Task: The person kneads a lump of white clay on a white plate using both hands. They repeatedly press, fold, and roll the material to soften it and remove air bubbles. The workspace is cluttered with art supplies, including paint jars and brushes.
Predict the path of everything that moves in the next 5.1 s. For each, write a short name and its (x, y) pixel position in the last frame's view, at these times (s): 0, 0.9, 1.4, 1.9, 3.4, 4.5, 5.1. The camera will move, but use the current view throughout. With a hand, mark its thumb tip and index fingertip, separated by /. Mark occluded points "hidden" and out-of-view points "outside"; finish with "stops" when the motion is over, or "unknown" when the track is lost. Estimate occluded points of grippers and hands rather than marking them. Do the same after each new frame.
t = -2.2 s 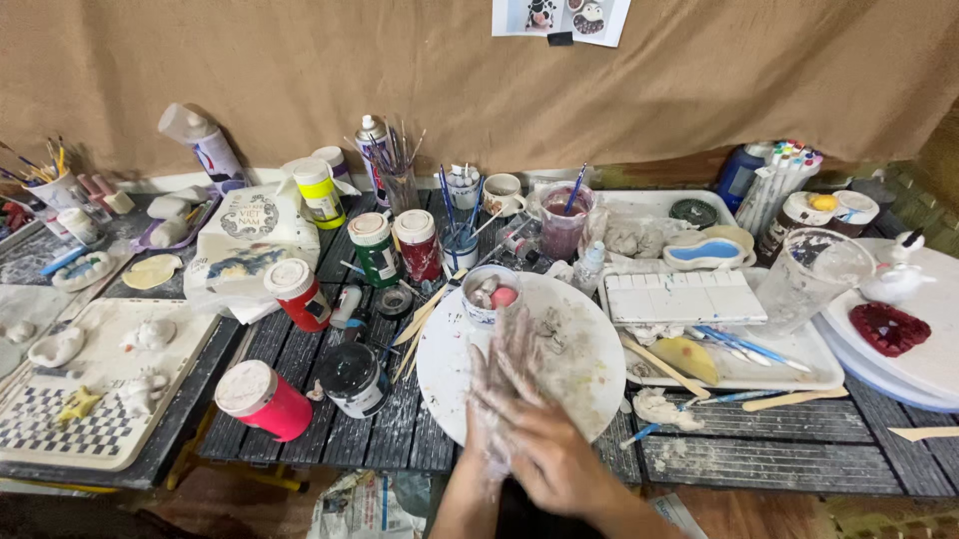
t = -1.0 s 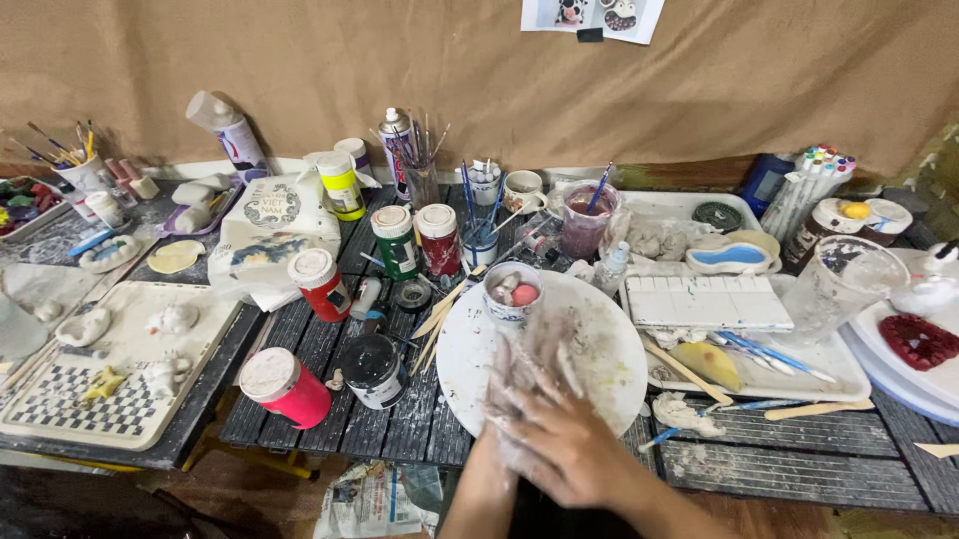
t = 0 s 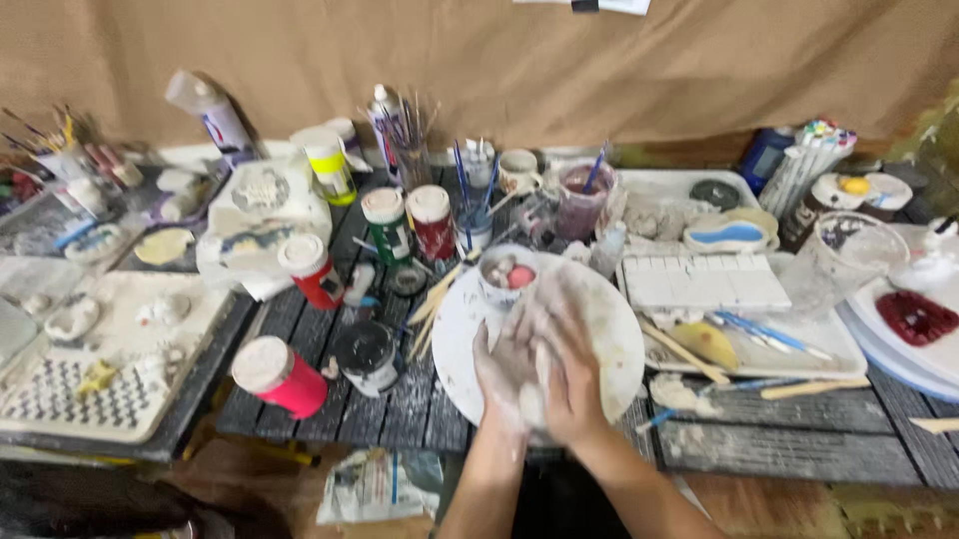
white clay ball: (530, 401) (565, 392) (569, 404) (574, 416) hidden (544, 407) (583, 394)
left hand: (482, 330)/(526, 300) (527, 345)/(562, 334) (529, 357)/(554, 337) (530, 376)/(576, 346) (530, 357)/(580, 330) (518, 349)/(551, 324) (538, 358)/(563, 340)
right hand: (546, 371)/(534, 329) (544, 403)/(519, 345) (533, 437)/(526, 386) (557, 413)/(558, 363) (544, 439)/(536, 377) (544, 417)/(556, 345) (571, 390)/(565, 329)

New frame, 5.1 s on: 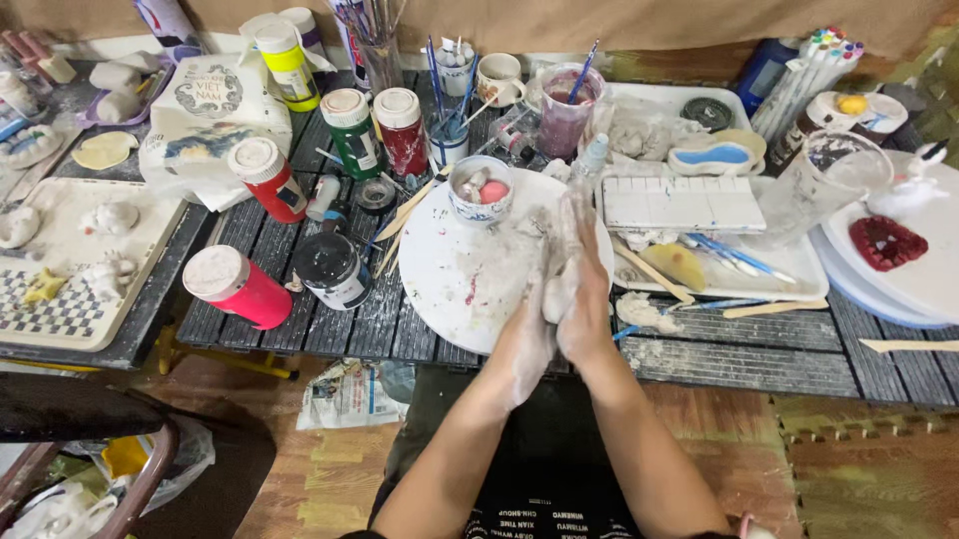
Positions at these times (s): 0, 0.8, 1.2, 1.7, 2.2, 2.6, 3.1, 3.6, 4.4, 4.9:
white clay ball: (556, 299) (540, 306) (544, 307) (548, 309) (556, 304) (516, 318) (532, 327) (561, 284) (513, 287) (490, 287)
left hand: (512, 262)/(541, 247) (500, 258)/(538, 242) (515, 266)/(537, 250) (526, 261)/(556, 271) (516, 238)/(551, 227) (517, 242)/(526, 209) (527, 250)/(548, 233) (501, 269)/(534, 244) (542, 290)/(525, 217) (497, 274)/(502, 229)
right hand: (543, 293)/(542, 230) (538, 279)/(544, 223) (521, 297)/(508, 255) (528, 288)/(539, 224) (520, 301)/(520, 235) (548, 290)/(553, 217) (586, 283)/(563, 216) (591, 261)/(576, 197) (653, 270)/(567, 215) (616, 268)/(585, 225)

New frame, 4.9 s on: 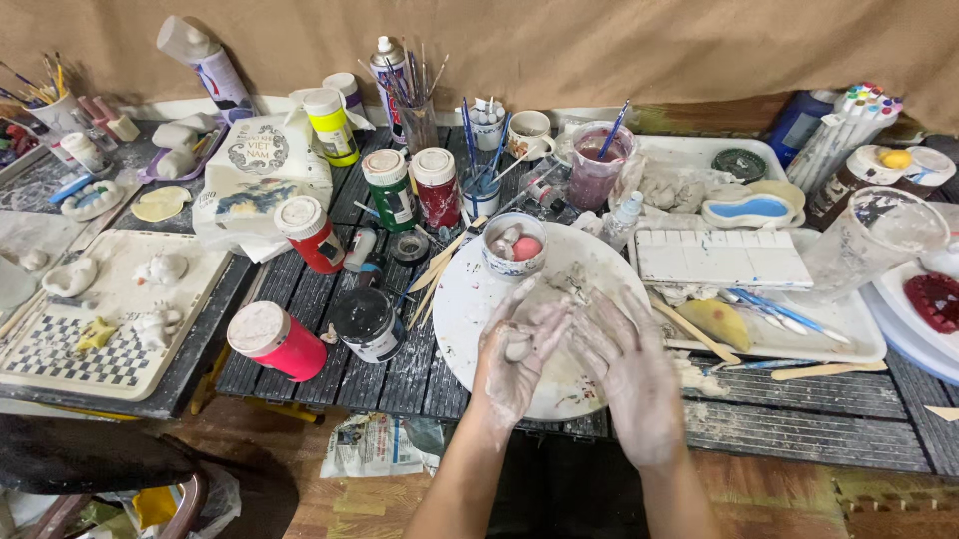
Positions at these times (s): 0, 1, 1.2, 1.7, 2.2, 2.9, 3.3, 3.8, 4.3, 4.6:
white clay ball: (517, 347) (551, 363) (539, 365) (532, 350) (584, 344) (611, 348) (614, 343) (523, 323) (519, 341) (536, 324)
left hand: (525, 335)/(529, 287) (553, 352)/(562, 344) (546, 347)/(554, 333) (547, 346)/(536, 314) (576, 348)/(558, 304) (543, 347)/(485, 285) (560, 344)/(527, 293) (539, 311)/(540, 288) (528, 314)/(530, 304) (537, 313)/(530, 289)
right hand: (651, 338)/(616, 288) (569, 391)/(576, 345) (605, 383)/(608, 330) (662, 248)/(682, 215) (622, 304)/(598, 267) (636, 299)/(606, 314) (639, 305)/(606, 315) (692, 361)/(624, 284) (705, 288)/(683, 264) (614, 247)/(657, 194)

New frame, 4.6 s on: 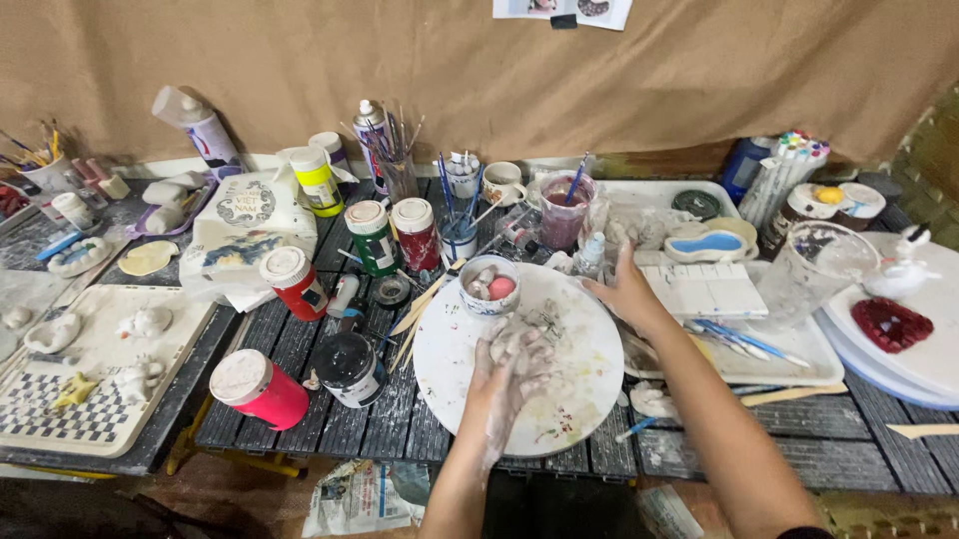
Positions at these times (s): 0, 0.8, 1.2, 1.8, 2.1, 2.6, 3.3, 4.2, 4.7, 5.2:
white clay ball: (509, 356) (516, 361) (522, 365) (523, 371) (524, 369) (529, 373) (529, 378) (515, 367) (554, 367) (531, 409)
small clear spray bottle: (592, 258) (556, 357) (557, 364) (558, 375) (562, 374) (553, 372) (563, 383) (591, 246) (587, 256) (587, 256)
left hand: (509, 346)/(503, 323) (487, 343)/(517, 326) (494, 348)/(522, 332) (500, 353)/(522, 336) (500, 354)/(524, 338) (501, 359)/(516, 341) (499, 349)/(527, 343) (525, 351)/(534, 328) (543, 355)/(530, 314) (515, 367)/(538, 330)
right hand: (582, 281)/(618, 231) (565, 392)/(544, 324) (571, 394)/(545, 333) (570, 406)/(540, 343) (573, 399)/(545, 340) (573, 398)/(536, 342) (591, 410)/(537, 365) (588, 260)/(612, 221) (557, 361)/(552, 322) (542, 386)/(514, 342)

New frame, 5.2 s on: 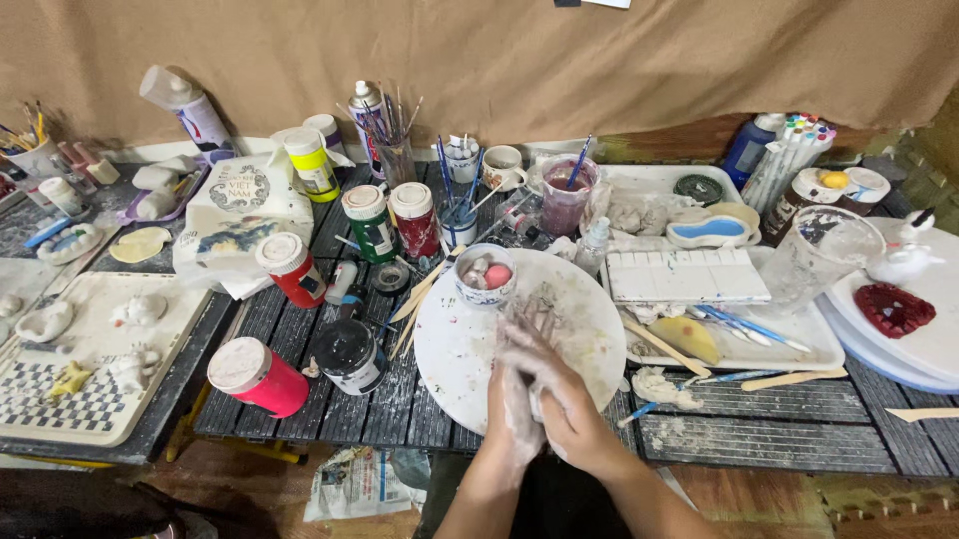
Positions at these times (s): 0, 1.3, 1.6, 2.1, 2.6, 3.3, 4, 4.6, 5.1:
white clay ball: (533, 397) hidden hidden hidden hidden hidden (569, 374) (543, 358) (573, 371)
left hand: (517, 355)/(540, 317) (544, 353)/(523, 303) (543, 342)/(494, 295) (555, 360)/(552, 317) (507, 354)/(523, 301) (499, 336)/(544, 301) (454, 340)/(471, 296) (542, 352)/(530, 312) (557, 356)/(527, 306)
right hand: (544, 374)/(516, 330) (556, 336)/(544, 312) (563, 341)/(526, 321) (583, 354)/(545, 318) (529, 380)/(520, 331) (505, 386)/(481, 353) (581, 320)/(570, 347) (601, 347)/(587, 291) (596, 341)/(558, 325)

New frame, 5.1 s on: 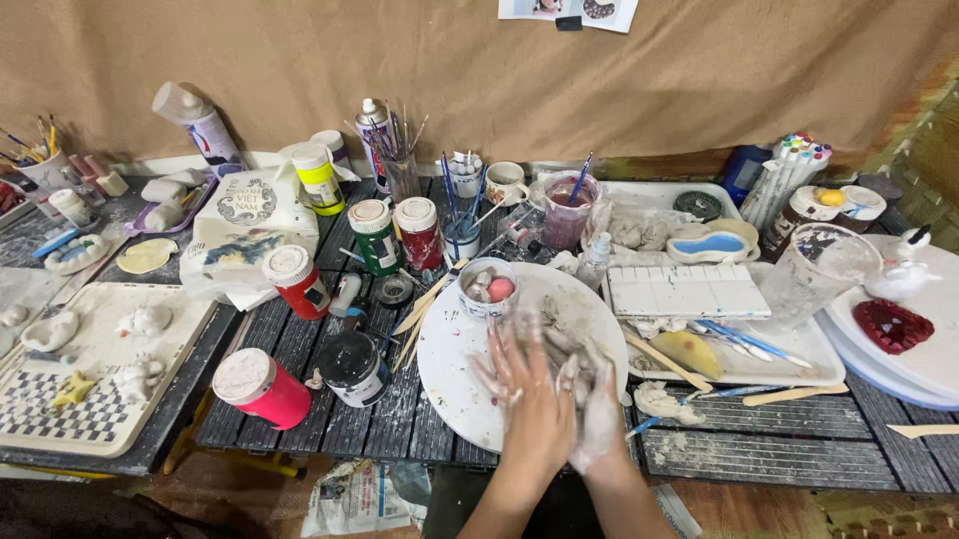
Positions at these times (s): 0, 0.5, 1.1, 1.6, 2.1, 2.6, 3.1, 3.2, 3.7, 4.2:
white clay ball: (578, 383) (558, 367) (529, 381) (560, 392) (598, 392) (556, 370) (513, 382) (521, 387) (572, 384) (573, 389)
left hand: (563, 368)/(533, 318) (561, 370)/(540, 332) (553, 373)/(544, 338) (546, 366)/(547, 334) (515, 389)/(477, 339) (587, 384)/(549, 337) (501, 355)/(510, 342) (509, 354)/(514, 334) (541, 380)/(488, 337) (551, 364)/(540, 337)
right hand: (601, 354)/(563, 339) (583, 342)/(559, 330) (608, 360)/(564, 321) (595, 355)/(565, 322) (655, 342)/(608, 387) (651, 371)/(569, 325) (660, 390)/(624, 330) (640, 376)/(595, 330) (611, 341)/(589, 379) (624, 369)/(575, 350)

